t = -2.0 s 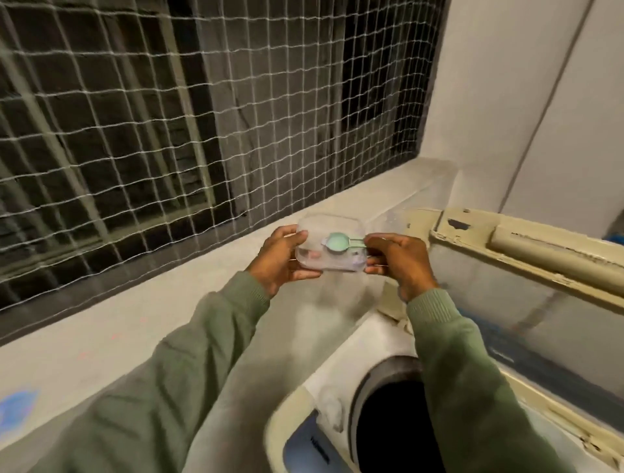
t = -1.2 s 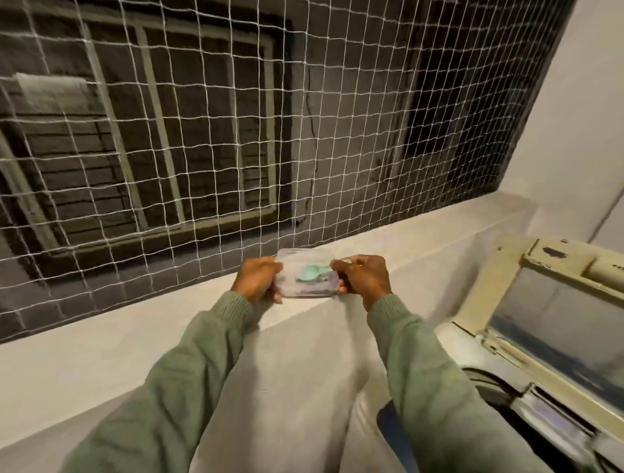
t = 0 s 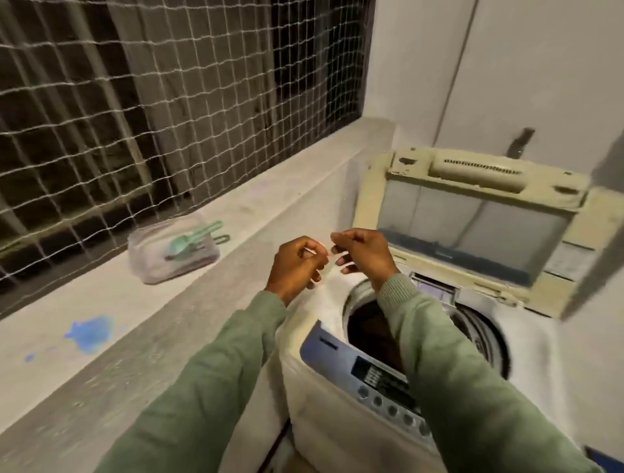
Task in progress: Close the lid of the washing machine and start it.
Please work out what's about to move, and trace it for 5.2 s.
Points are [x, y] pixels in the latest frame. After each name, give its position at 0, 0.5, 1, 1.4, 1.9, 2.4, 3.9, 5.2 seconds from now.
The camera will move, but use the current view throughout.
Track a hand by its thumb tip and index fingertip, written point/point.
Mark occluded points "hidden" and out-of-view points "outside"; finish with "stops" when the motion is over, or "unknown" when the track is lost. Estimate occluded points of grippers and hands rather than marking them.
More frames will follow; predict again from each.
washing machine lid with window: [473, 224] [473, 224] [473, 224] [466, 211] [462, 215] [461, 221] [423, 312] [461, 222]
left hand: [320, 260]/[324, 258] [409, 232]/[412, 229] [451, 186]/[447, 167] [465, 170]/[459, 130] [465, 181]/[457, 145] [454, 160]/[445, 162] [389, 354]/[376, 343] [428, 206]/[427, 175]
right hand: [333, 235]/[333, 242] [458, 221]/[455, 225] [522, 193]/[523, 197] [516, 172]/[549, 158] [508, 173]/[535, 165] [522, 176]/[540, 184] [446, 384]/[457, 375] [527, 182]/[534, 179]

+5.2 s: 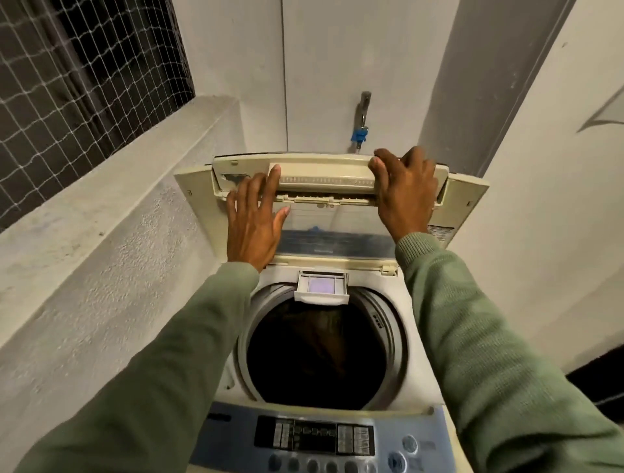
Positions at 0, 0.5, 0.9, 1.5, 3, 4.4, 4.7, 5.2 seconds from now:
left hand: [286, 206]/[272, 168] [290, 220]/[282, 188] [302, 269]/[289, 227] [304, 304]/[291, 254] [301, 278]/[294, 250] [304, 166]/[284, 118] [306, 170]/[284, 120] [306, 180]/[274, 146]
right hand: [376, 159]/[382, 152] [360, 165]/[374, 136] [347, 199]/[383, 155] [329, 296]/[360, 259] [338, 276]/[357, 256] [341, 155]/[369, 117] [335, 169]/[363, 130] [335, 176]/[370, 153]

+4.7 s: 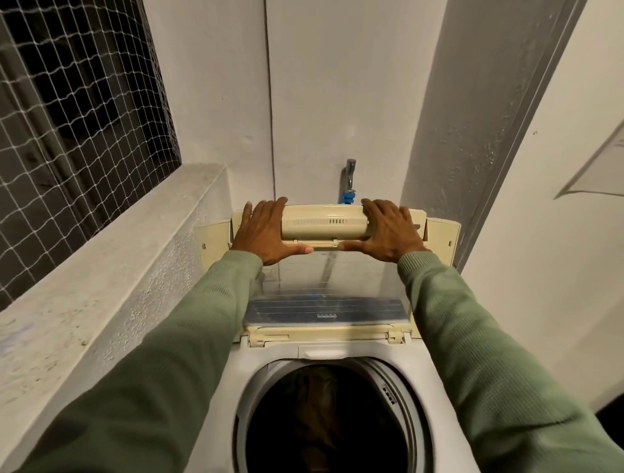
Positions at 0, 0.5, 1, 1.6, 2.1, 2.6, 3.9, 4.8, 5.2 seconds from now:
washing machine lid with window: [328, 266] [328, 275] [336, 339] [335, 417] [335, 424] [335, 424] [343, 438] stops
left hand: [311, 247]/[284, 198] [315, 262]/[279, 226] [311, 375]/[280, 328] outside outside outside outside stops
right hand: [340, 245]/[363, 204] [346, 257]/[377, 230] [377, 370]/[396, 330] outside outside outside outside outside outside

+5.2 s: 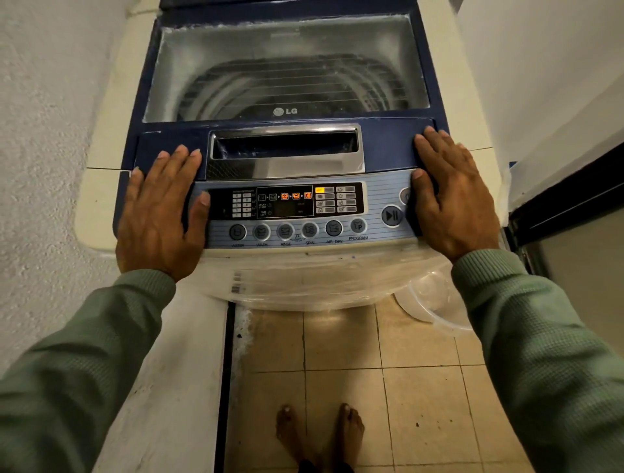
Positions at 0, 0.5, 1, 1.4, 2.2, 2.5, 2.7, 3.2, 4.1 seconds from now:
left hand: [201, 188]/[189, 150] [241, 229]/[192, 151] [247, 233]/[196, 144] [260, 227]/[195, 147] [262, 223]/[196, 146] [222, 182]/[194, 150] [214, 180]/[193, 146] [212, 174]/[193, 148] [200, 164]/[196, 135]
right hand: [420, 168]/[425, 133] [423, 166]/[427, 132] [421, 167]/[426, 133] [420, 169]/[426, 133] [403, 173]/[422, 134] [402, 185]/[422, 130] [390, 199]/[421, 127] [386, 209]/[423, 125] [436, 152]/[430, 128]

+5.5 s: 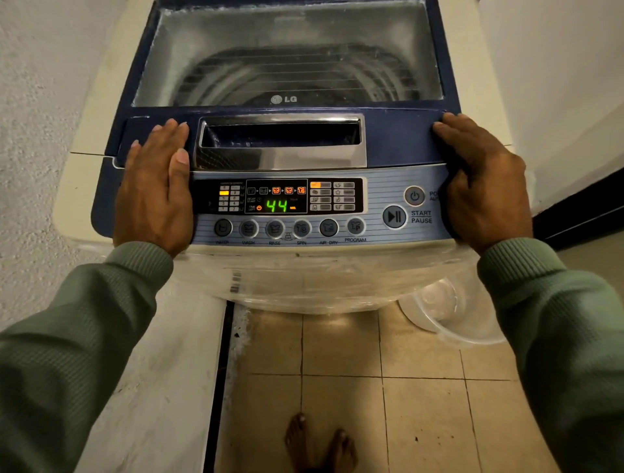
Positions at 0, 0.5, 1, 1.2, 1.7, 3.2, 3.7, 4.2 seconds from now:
right hand: [464, 163]/[446, 122] [454, 149]/[443, 120] [448, 135]/[440, 121] stops

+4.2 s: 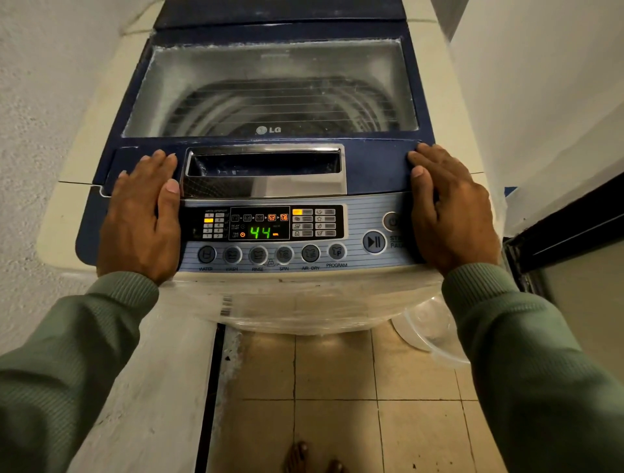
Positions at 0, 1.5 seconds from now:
left hand: [167, 181]/[165, 153] [180, 181]/[169, 161]
right hand: [423, 165]/[415, 150] [415, 154]/[411, 153]

